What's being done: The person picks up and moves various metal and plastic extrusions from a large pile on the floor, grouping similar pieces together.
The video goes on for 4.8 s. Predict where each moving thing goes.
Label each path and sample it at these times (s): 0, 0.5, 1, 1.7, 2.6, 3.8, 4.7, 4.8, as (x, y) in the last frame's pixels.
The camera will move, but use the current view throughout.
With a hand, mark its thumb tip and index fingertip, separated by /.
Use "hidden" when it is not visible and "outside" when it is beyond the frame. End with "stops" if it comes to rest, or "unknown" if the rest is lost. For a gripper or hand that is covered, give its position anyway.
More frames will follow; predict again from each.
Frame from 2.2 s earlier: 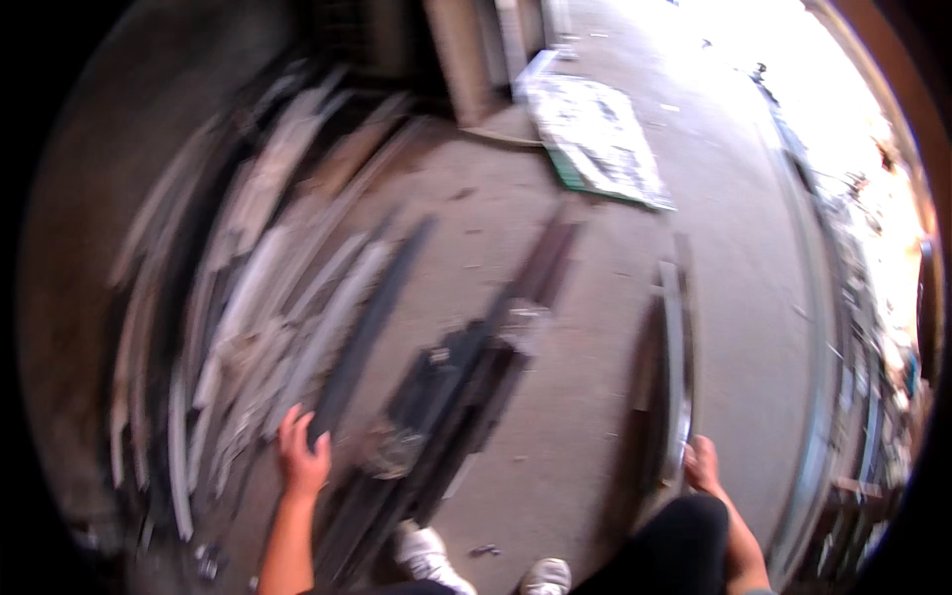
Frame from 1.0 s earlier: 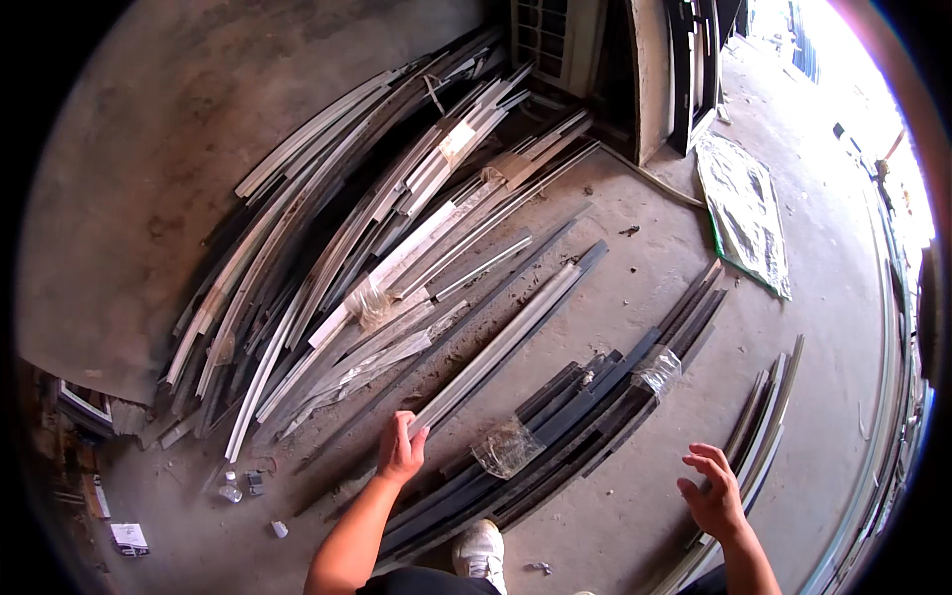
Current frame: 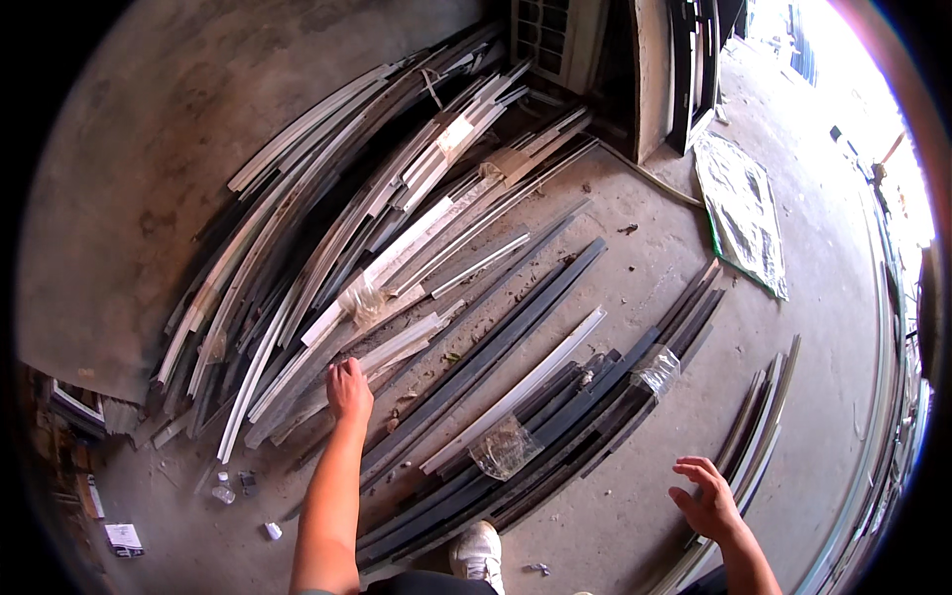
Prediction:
flat beige extrusion: (361, 369) (376, 380) (506, 432) (553, 507) hidden hidden hidden hidden
short white channel extrusion: (478, 266) (478, 266) (478, 266) (478, 266) (478, 266) (595, 272) (769, 469) (765, 493)
dark brown extrusion: hidden hidden hidden hidden hidden (551, 325) (719, 458) (716, 460)
left hand: (365, 376)/(356, 362) (385, 386)/(378, 369) (497, 433)/(503, 425) (563, 508)/(563, 504) (400, 386)/(388, 362) (548, 290)/(541, 305) (709, 437)/(704, 438) (709, 440)/(703, 440)
right hand: (673, 496)/(677, 471) (667, 499)/(670, 474) (652, 502)/(655, 477) (619, 528)/(628, 490) (737, 524)/(747, 520) (695, 481)/(695, 456) (750, 471)/(745, 484) (754, 480)/(754, 490)

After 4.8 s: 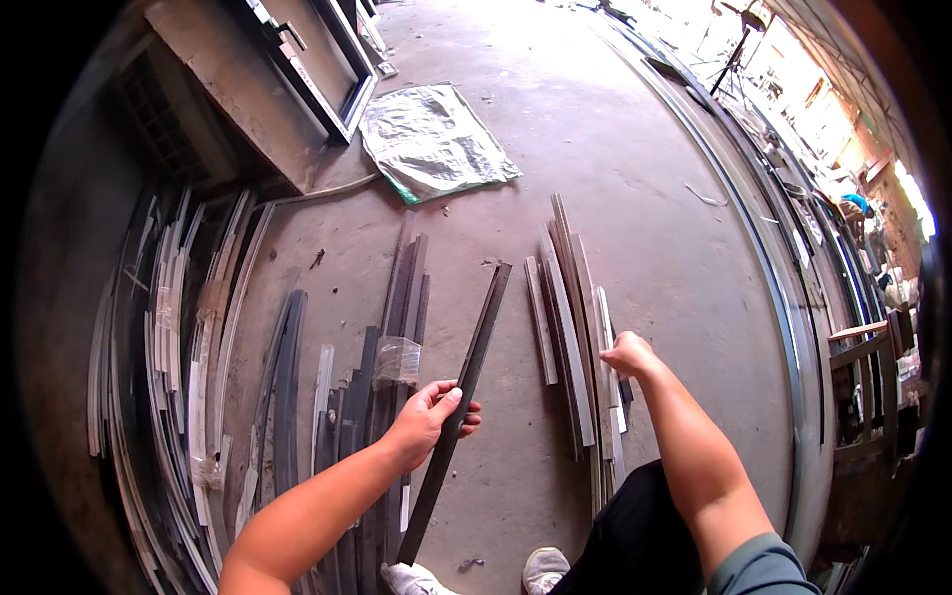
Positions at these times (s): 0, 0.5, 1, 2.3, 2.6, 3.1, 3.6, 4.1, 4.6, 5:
dark brown extrusion: (457, 412) (504, 369) (612, 357) (594, 363) stops
thin dark grey extrusion: (260, 414) (260, 414) (260, 414) (258, 468) (253, 453) (253, 453) (253, 453) (253, 453) (253, 453) hidden
white printed extrusion: hidden hidden hidden (176, 430) (176, 430) (176, 430) (176, 430) (176, 430) (181, 397) (261, 418)
long white and grey extrusion: (155, 499) (155, 499) (155, 499) (155, 499) (155, 499) (155, 499) (155, 499) (153, 479) (143, 490) (143, 490)
left hand: (457, 389)/(463, 388) (483, 371)/(481, 368) (338, 430)/(330, 419) (287, 477)/(281, 474) (256, 469)/(240, 459) (223, 480)/(192, 472) (204, 472)/(183, 475) (176, 493)/(172, 493) (195, 473)/(198, 479) (262, 486)/(262, 493)
right hand: (593, 353)/(607, 357) (502, 394)/(504, 361) (597, 352)/(612, 326) (544, 358)/(547, 338) (552, 356)/(554, 336) (542, 360)/(543, 340) (529, 364)/(529, 342) (525, 368)/(521, 345) (489, 384)/(484, 357) (505, 387)/(500, 360)

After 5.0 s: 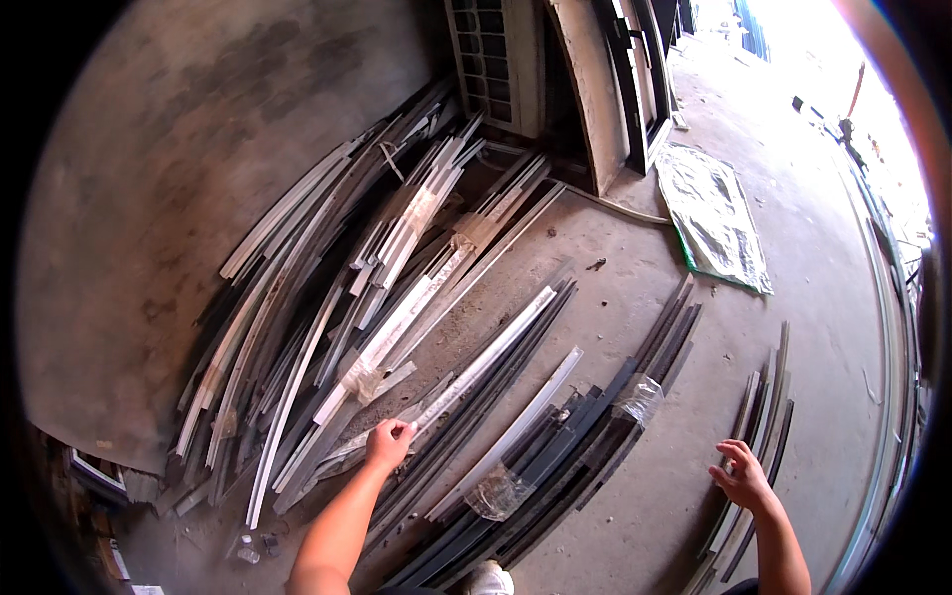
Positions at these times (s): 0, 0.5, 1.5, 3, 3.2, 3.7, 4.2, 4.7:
long white and grey extrusion: (306, 354) (306, 354) (306, 354) (458, 376) (568, 430) (715, 523) (740, 530) (705, 491)
taped bundle of light extrusions: (412, 308) (411, 312) (423, 381) (438, 355) stops
left hand: (410, 423)/(402, 427) (364, 395)/(335, 381) (376, 473)/(355, 461) (300, 522)/(279, 509) (327, 532)/(307, 516) (458, 557)/(441, 506) (589, 530)/(572, 479) (586, 471)/(590, 424)
right hand: (712, 472)/(718, 448) (713, 472)/(719, 446) (676, 467)/(679, 441) (653, 436)/(667, 384) (729, 430)/(761, 372) (799, 497)/(824, 471) (780, 542)/(804, 524) (749, 555)/(758, 548)

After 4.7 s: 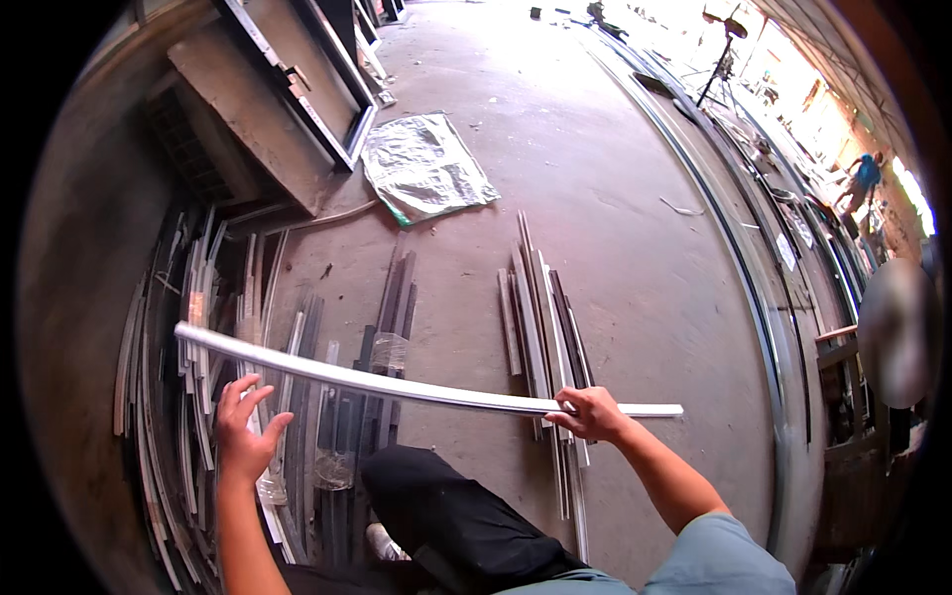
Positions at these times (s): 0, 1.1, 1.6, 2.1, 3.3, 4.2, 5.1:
long white and grey extrusion: (431, 393) (567, 361) (581, 366) (576, 369) (511, 316) stops
taped bundle of light extrusions: (253, 394) (253, 394) (253, 394) (253, 394) (265, 416) (280, 423) (359, 441)
left hand: (287, 418)/(268, 392) (291, 425)/(282, 410) (289, 428)/(281, 413) (289, 435)/(280, 419) (287, 461)/(254, 452) (296, 483)/(251, 458) (356, 528)/(307, 498)
right hand: (550, 418)/(564, 407) (572, 404)/(573, 414) (583, 415)/(588, 427) (576, 432)/(590, 438) (407, 384)/(394, 370) (400, 443)/(393, 435) (392, 460)/(392, 449)

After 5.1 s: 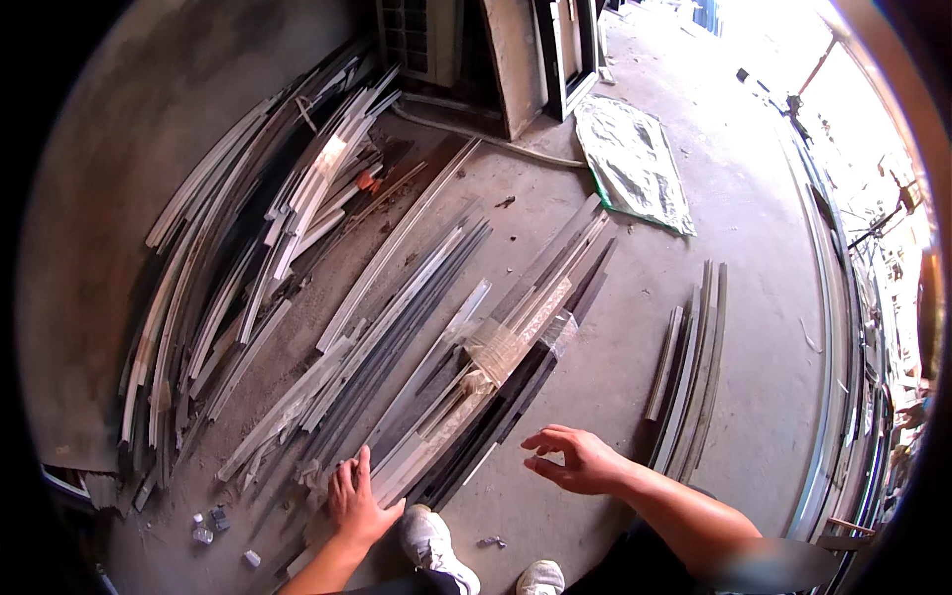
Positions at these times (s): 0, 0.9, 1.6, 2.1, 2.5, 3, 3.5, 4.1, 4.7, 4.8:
taped bundle of light extrusions: (454, 405) (422, 439) (411, 454) (430, 466) (439, 466) (443, 466) (440, 469) (430, 475) (434, 475) (439, 473)
left hand: (400, 503)/(362, 446) (394, 492)/(359, 455) (410, 487)/(365, 452) (427, 509)/(391, 474) (419, 524)/(377, 489) (415, 532)/(373, 495) (416, 533)/(379, 496) (315, 519)/(311, 509) (382, 561)/(356, 539) (397, 555)/(363, 523)
right hand: (528, 466)/(525, 449) (506, 470)/(501, 454) (460, 452)/(448, 431) (469, 463)/(434, 427) (466, 463)/(434, 430) (473, 471)/(444, 442) (460, 469)/(441, 438) (467, 467)/(472, 454) (457, 453)/(465, 457) (455, 452)/(464, 457)

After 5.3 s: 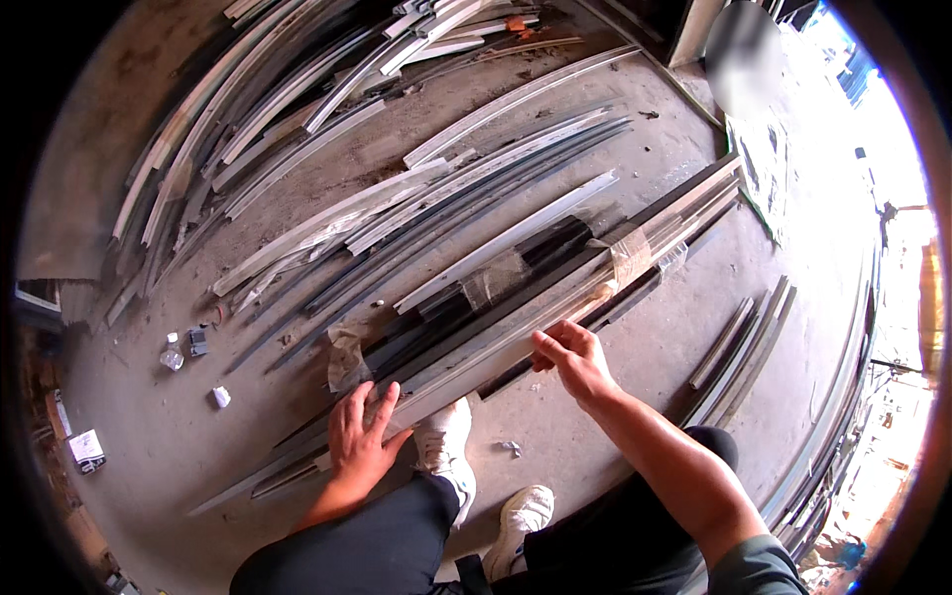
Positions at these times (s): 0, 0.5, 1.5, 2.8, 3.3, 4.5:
taped bundle of light extrusions: (491, 347) (486, 349) (487, 349) (493, 344) (512, 337) (522, 330)
flat white extrusion: (483, 366) (481, 368) (483, 368) (520, 354) (567, 334) (527, 367)
left hand: (409, 431)/(397, 384) (410, 429)/(398, 409) (416, 425)/(391, 420) (420, 425)/(397, 417) (473, 413)/(453, 376) (458, 410)/(469, 392)
right hand: (537, 332)/(538, 344) (543, 329)/(543, 340) (556, 322)/(555, 336) (644, 275)/(640, 290) (706, 255)/(697, 264) (657, 299)/(654, 312)

